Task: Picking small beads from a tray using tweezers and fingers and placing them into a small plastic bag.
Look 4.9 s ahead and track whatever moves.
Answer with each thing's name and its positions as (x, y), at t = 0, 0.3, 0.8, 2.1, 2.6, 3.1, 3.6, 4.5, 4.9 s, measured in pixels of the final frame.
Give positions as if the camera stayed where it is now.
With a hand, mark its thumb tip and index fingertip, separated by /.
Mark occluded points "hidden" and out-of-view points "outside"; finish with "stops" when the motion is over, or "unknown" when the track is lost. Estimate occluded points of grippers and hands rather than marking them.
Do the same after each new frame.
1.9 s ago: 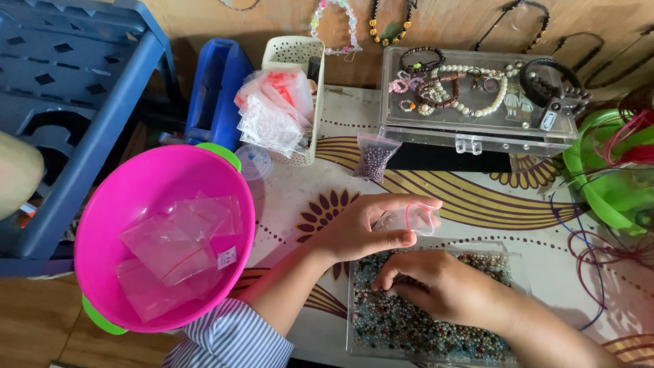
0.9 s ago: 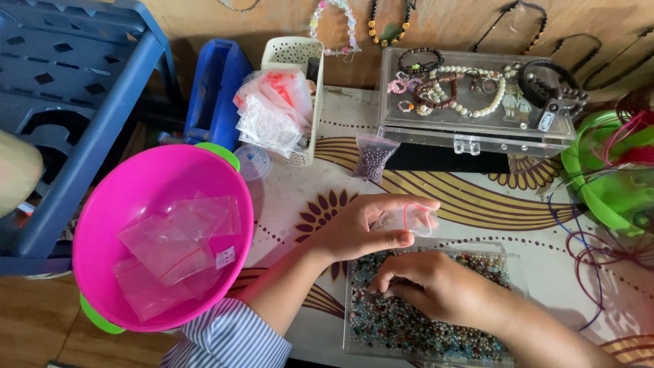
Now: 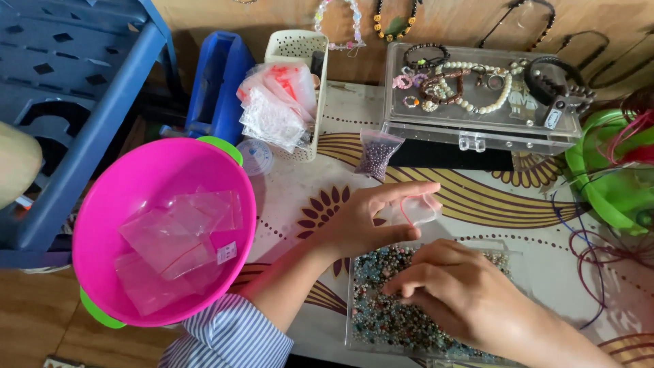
small clear zip bag with red seal line: (413, 210) (412, 206) (411, 207) (410, 212) (411, 214) (412, 217) (412, 220) stops
metal tweezers: (470, 252) hidden hidden hidden hidden hidden hidden hidden (468, 238)
left hand: (417, 235)/(436, 186) (416, 230)/(435, 188) (414, 230)/(436, 187) (419, 235)/(440, 197) (420, 237)/(435, 195) (420, 242)/(435, 196) (418, 249)/(438, 202) (420, 249)/(437, 201) (420, 252)/(440, 207)
right hand: (404, 292)/(391, 282) (376, 290)/(380, 288) (385, 289)/(379, 282) (449, 261)/(464, 252) (378, 291)/(378, 290) (394, 295)/(380, 289) (483, 306)/(485, 304) (383, 306)/(379, 307) (483, 237)/(484, 239)

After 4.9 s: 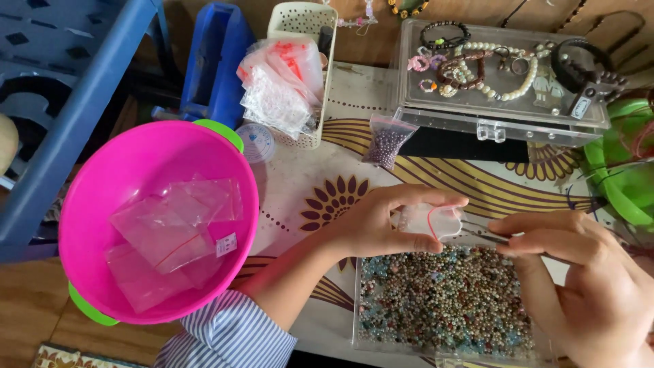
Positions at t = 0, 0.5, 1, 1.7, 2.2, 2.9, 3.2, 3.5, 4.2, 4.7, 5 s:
metal tweezers: (496, 238) hidden hidden hidden (489, 254) (489, 253) (489, 252) (489, 252) (488, 249) stops
right hand: (513, 238)/(515, 241) (396, 299)/(395, 305) (388, 301)/(387, 303) (409, 310)/(405, 303) (513, 260)/(527, 256) (380, 309)/(373, 305) (394, 311)/(386, 303) (513, 250)/(505, 267) (383, 315)/(382, 318) (428, 310)/(417, 312) (511, 251)/(520, 259)

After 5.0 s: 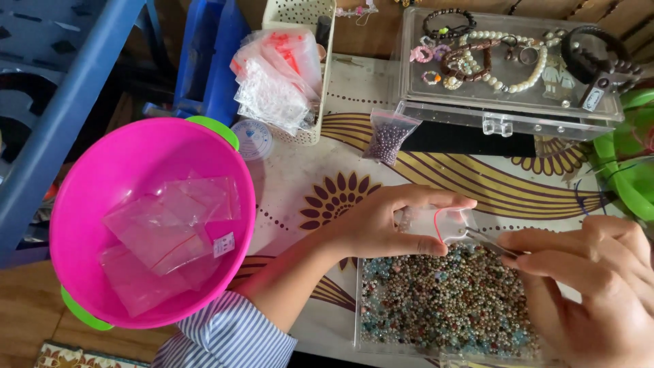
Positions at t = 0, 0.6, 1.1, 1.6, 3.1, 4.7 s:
metal tweezers: (495, 245) (462, 278) (435, 306) (432, 313) hidden hidden
right hand: (519, 251)/(529, 260) (397, 329)/(389, 312) (487, 327)/(465, 324) (461, 321)/(448, 325) (403, 313)/(403, 305) unknown

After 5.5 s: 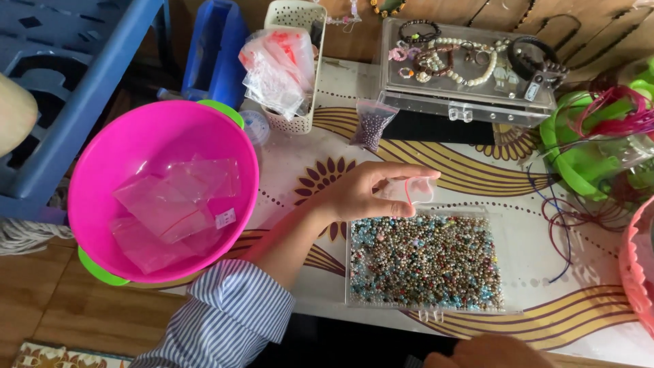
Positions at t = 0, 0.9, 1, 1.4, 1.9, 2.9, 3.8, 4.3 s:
small clear zip bag with red seal line: (408, 190) (403, 160) (404, 160) (402, 163) (405, 174) (405, 163) (401, 164) (399, 157)
left hand: (412, 215)/(435, 176) (411, 178)/(423, 143) (411, 177)/(422, 142) (410, 181)/(422, 146) (414, 199)/(431, 159) (412, 182)/(425, 147) (402, 177)/(411, 140) (405, 170)/(412, 145)
right hand: outside (379, 243)/(379, 236) (378, 243)/(379, 234) (381, 240)/(383, 243) (465, 203)/(468, 203) (395, 226)/(391, 221) (451, 190)/(451, 189) (398, 215)/(396, 211)

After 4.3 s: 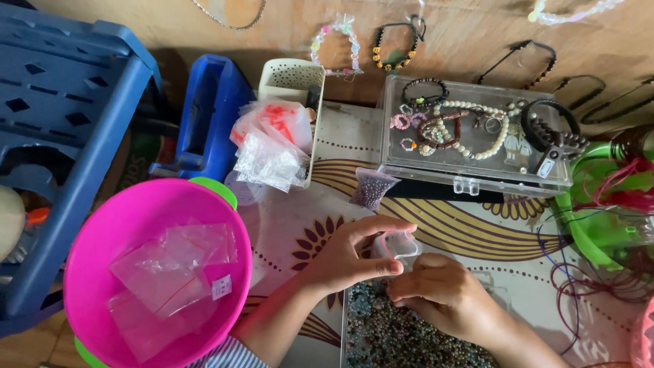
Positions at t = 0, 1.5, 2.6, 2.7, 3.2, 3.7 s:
small clear zip bag with red seal line: (395, 246) (409, 277) (401, 251) (402, 251) (404, 255) (404, 257)
left hand: (401, 269)/(411, 228) (399, 307)/(422, 263) (409, 274)/(421, 235) (408, 275)/(422, 235) (407, 280)/(423, 237) (408, 282)/(424, 241)
right hand: (394, 299)/(392, 298) (466, 293)/(464, 283) (394, 308)/(388, 312) (392, 310)/(385, 308) (396, 318)/(389, 314) (396, 315)/(390, 314)

